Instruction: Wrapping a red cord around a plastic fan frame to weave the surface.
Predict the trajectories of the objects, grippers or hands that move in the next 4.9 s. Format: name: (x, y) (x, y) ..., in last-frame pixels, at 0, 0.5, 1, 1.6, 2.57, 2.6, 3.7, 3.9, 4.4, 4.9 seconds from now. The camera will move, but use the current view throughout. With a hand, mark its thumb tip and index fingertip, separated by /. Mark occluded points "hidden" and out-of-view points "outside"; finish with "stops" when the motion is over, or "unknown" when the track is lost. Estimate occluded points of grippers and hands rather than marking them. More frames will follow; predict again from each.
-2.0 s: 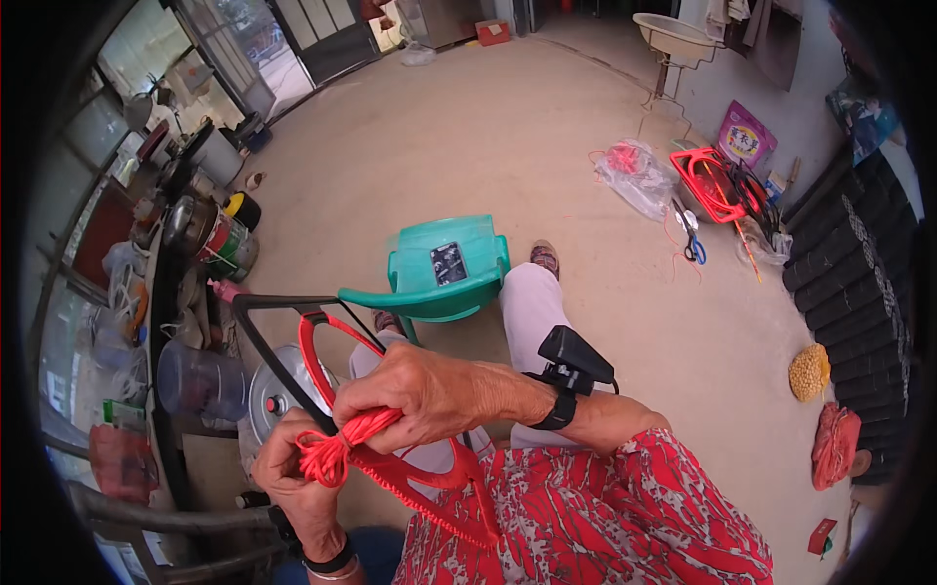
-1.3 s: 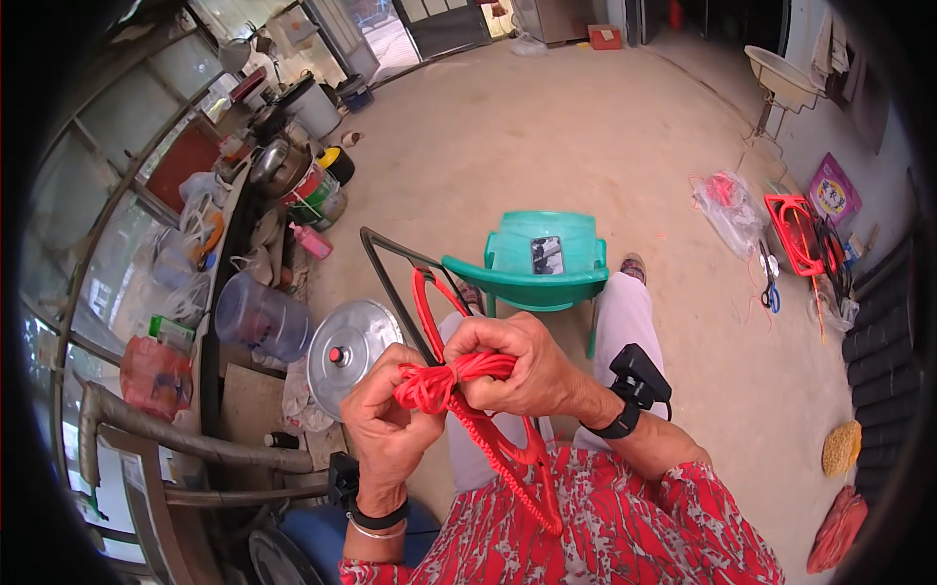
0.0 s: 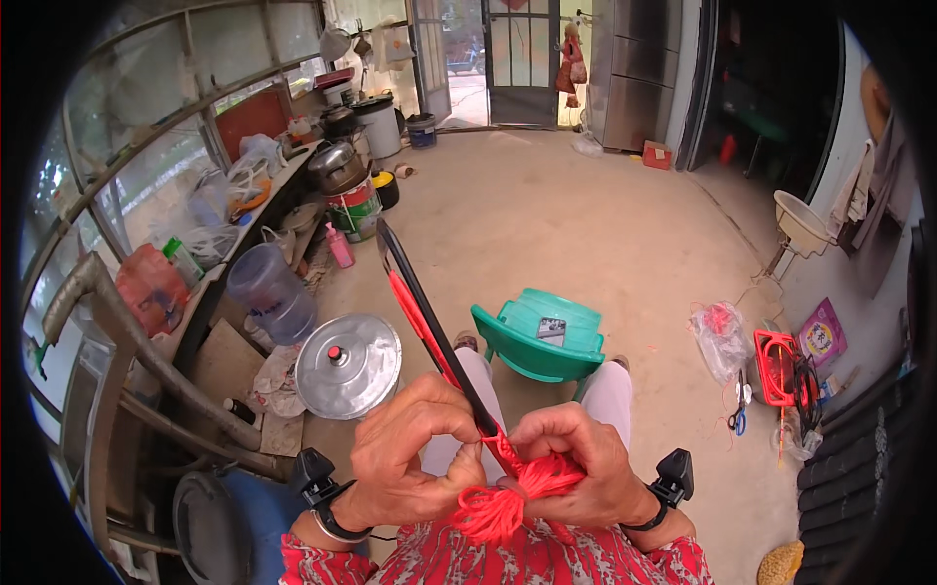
black plastic fan frame partly wrapped in red cord: (461, 383) (505, 401) (508, 402) (535, 432) (534, 454) (535, 452) (523, 467) (525, 464) (524, 462) (531, 458)
bundle of red cord: (515, 497) (572, 476) (572, 486) (562, 511) (535, 541) (536, 540) (519, 557) (521, 559) (531, 553) (534, 548)
left hand: (471, 438)/(468, 431) (528, 438)/(528, 428) (510, 444)/(528, 413) (520, 481)/(545, 459) (502, 516)/(525, 492) (501, 515)/(528, 491) (487, 509)/(510, 497) (488, 516)/(506, 504) (502, 524)/(514, 516) (506, 516)/(512, 507)
right hand: (510, 494)/(518, 426) (563, 466)/(565, 423) (576, 478)/(574, 439) (582, 491)/(582, 475) (566, 520)/(570, 509) (565, 520)/(569, 510) (547, 540)/(555, 533) (552, 543)/(555, 534) (556, 533)/(560, 522) (564, 530)/(565, 513)

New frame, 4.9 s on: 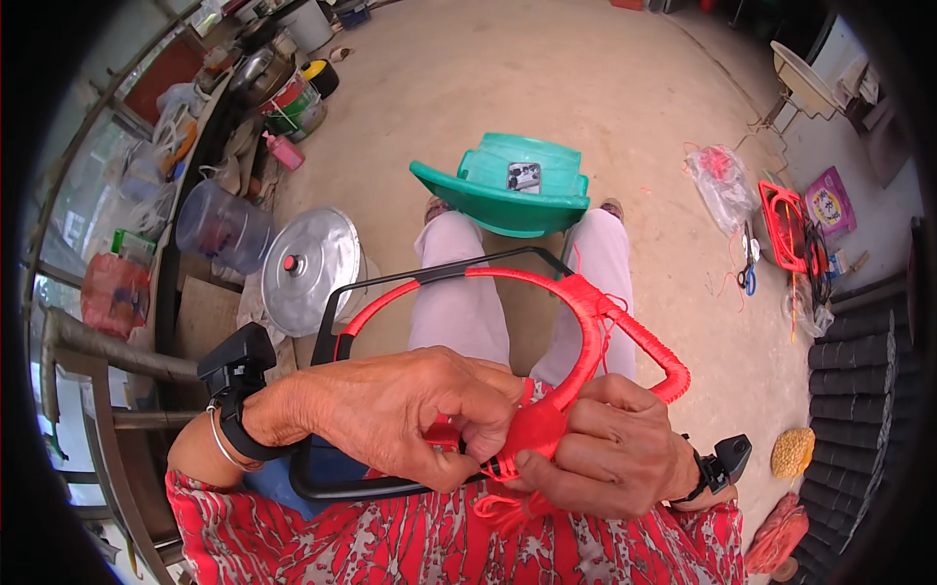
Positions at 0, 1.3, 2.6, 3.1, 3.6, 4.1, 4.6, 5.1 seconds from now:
black plastic fan frame partly wrapped in red cord: (490, 374) (461, 371) (372, 253) (440, 283) (433, 283) (425, 275) stops
bundle of red cord: (509, 509) (533, 487) (575, 229) (558, 249) (586, 249) (559, 267) (510, 300) (489, 238)
left hand: (465, 465)/(467, 459) (401, 426)/(404, 400) (463, 279)/(462, 229) (501, 307)/(501, 269) (484, 309)/(476, 269) (502, 278)/(491, 279) (494, 283)/(491, 279) (490, 287)/(493, 276)
right hand: (552, 473)/(547, 460) (563, 454)/(554, 428) (558, 238)/(535, 231) (542, 265)/(540, 280) (564, 274)/(567, 282) (541, 282)/(541, 279) (504, 300)/(514, 291) (498, 281)/(510, 273)

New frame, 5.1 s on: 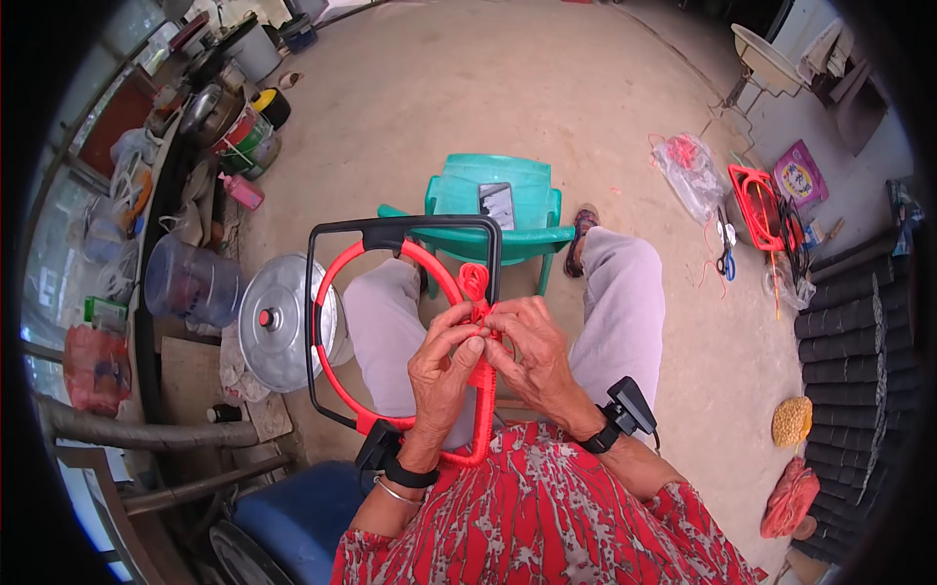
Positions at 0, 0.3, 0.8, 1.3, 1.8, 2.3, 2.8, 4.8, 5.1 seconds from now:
black plastic fan frame partly wrapped in red cord: (407, 336) (406, 338) (407, 339) (405, 338) (404, 338) (431, 343) (429, 341) (416, 358) (421, 356)
bundle of red cord: (474, 290) (492, 298) (649, 253) (757, 263) (780, 271) (492, 298) (431, 319) (513, 346) (503, 349)
left hand: (483, 342)/(484, 328) (487, 343)/(487, 331) (439, 344)/(449, 337) (435, 332)/(437, 324) (431, 336)/(437, 323) (448, 337)/(465, 327) (440, 333)/(447, 330) (405, 366)/(432, 357) (419, 364)/(444, 356)
right hand: (490, 335)/(501, 325) (498, 314)/(497, 309) (664, 233)/(644, 230) (768, 255)/(756, 241) (794, 264)/(787, 252) (501, 311)/(501, 307) (496, 293)/(488, 299) (498, 384)/(480, 363) (481, 389)/(461, 370)

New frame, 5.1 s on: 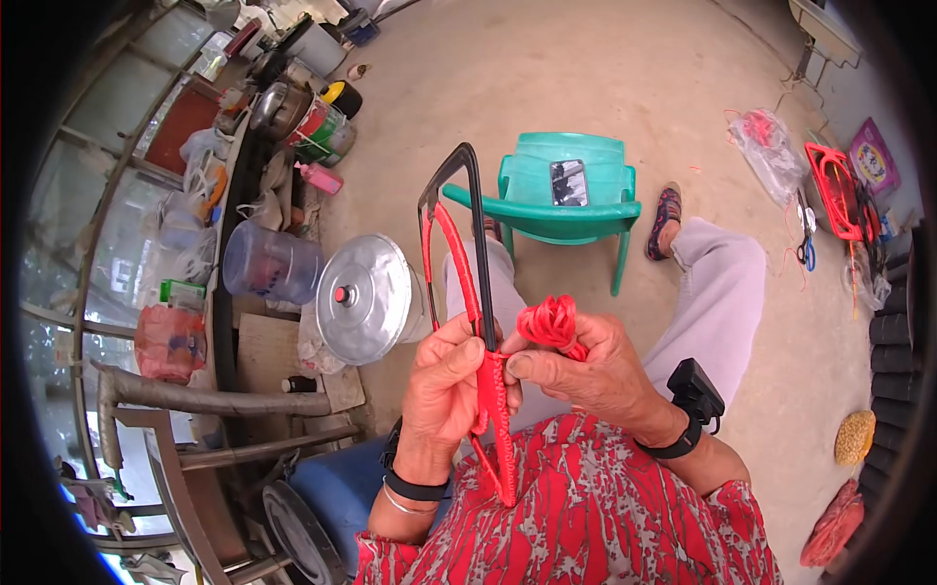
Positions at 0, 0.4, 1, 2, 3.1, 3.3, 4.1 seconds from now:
black plastic fan frame partly wrapped in red cord: (471, 328) (484, 319) (463, 296) (494, 310) (506, 313) (506, 313) (495, 316)
bundle of red cord: (552, 325) (578, 311) (597, 317) (592, 285) (593, 296) (596, 298) (593, 289)
left hand: (467, 336)/(495, 330) (499, 343)/(521, 317) (545, 345)/(530, 311) (559, 324)/(547, 315) (553, 328)/(544, 322) (553, 322)/(544, 319) (515, 294)/(537, 296)
right hand: (523, 364)/(509, 344) (549, 345)/(535, 317) (573, 338)/(577, 319) (576, 312)/(574, 311) (575, 312)/(578, 326) (580, 312)/(580, 323) (580, 304)/(593, 323)

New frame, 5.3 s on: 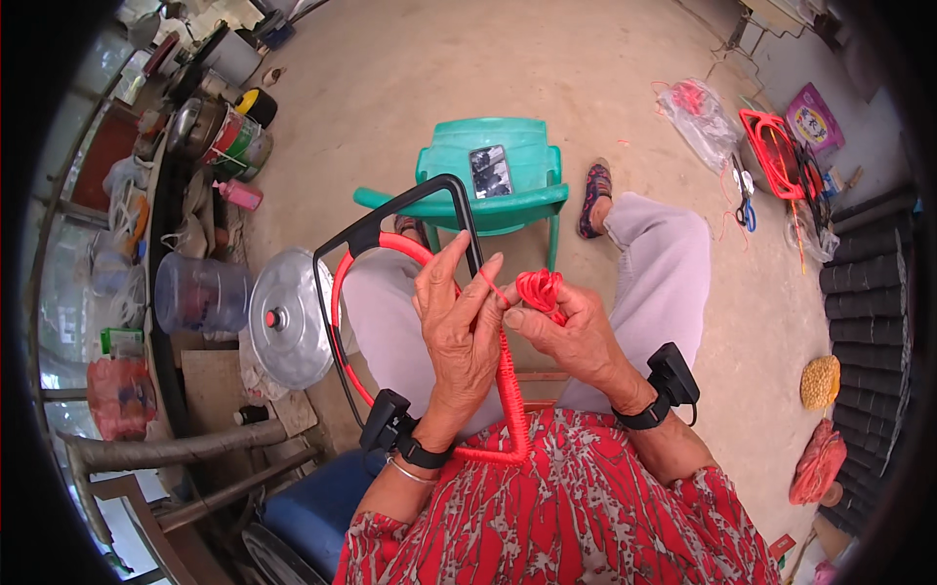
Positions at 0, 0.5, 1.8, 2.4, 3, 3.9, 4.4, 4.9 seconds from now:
bundle of red cord: (540, 294) (513, 297) (504, 201) (907, 246) (605, 99) (434, 317) (455, 326) (506, 302)
left hand: (502, 297)/(504, 270) (508, 308)/(493, 275) (422, 316)/(417, 303) (464, 321)/(458, 296) (410, 321)/(420, 308) (417, 326)/(426, 321) (467, 326)/(478, 315) (484, 292)/(491, 295)
right hand: (514, 314)/(513, 302) (521, 303)/(522, 282) (511, 247)/(491, 235) unknown

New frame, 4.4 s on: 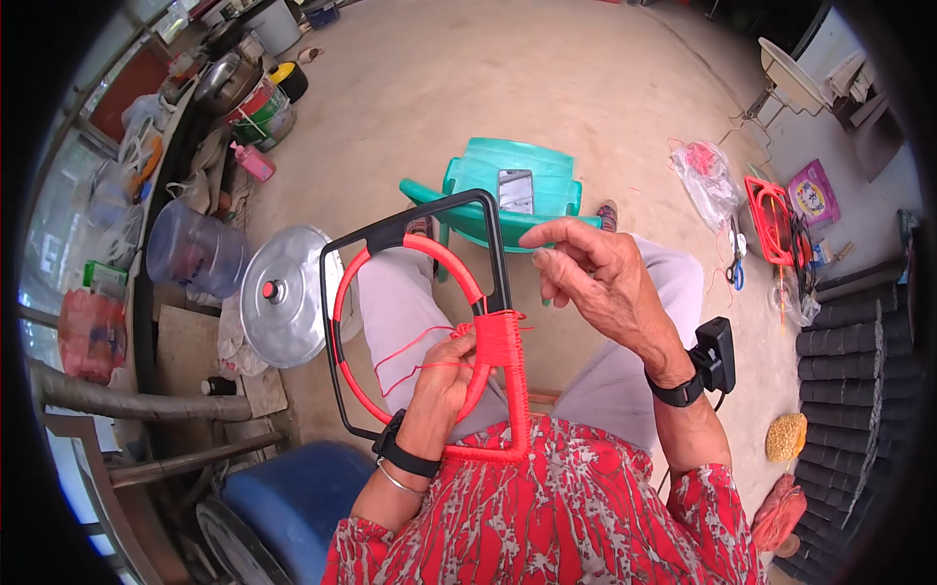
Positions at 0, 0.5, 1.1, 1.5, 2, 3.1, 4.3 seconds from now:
black plastic fan frame partly wrapped in red cord: (427, 328) (421, 327) (432, 326) (430, 325) (442, 325) (429, 320) (434, 347)
bundle of red cord: (463, 332) (514, 318) (524, 314) (713, 288) (581, 291) (556, 345) (542, 363)
left hand: (475, 333)/(486, 325) (495, 304)/(500, 309) (521, 316)/(532, 319) (479, 350)/(492, 363) (494, 334)/(501, 324) (475, 389)/(494, 368) (479, 426)/(489, 391)
right hand: (544, 257)/(536, 250) (569, 303)/(567, 319) (544, 330)/(540, 312) (731, 282)/(713, 265) (574, 304)/(558, 294) (528, 360)/(526, 352) (514, 395)/(508, 367)

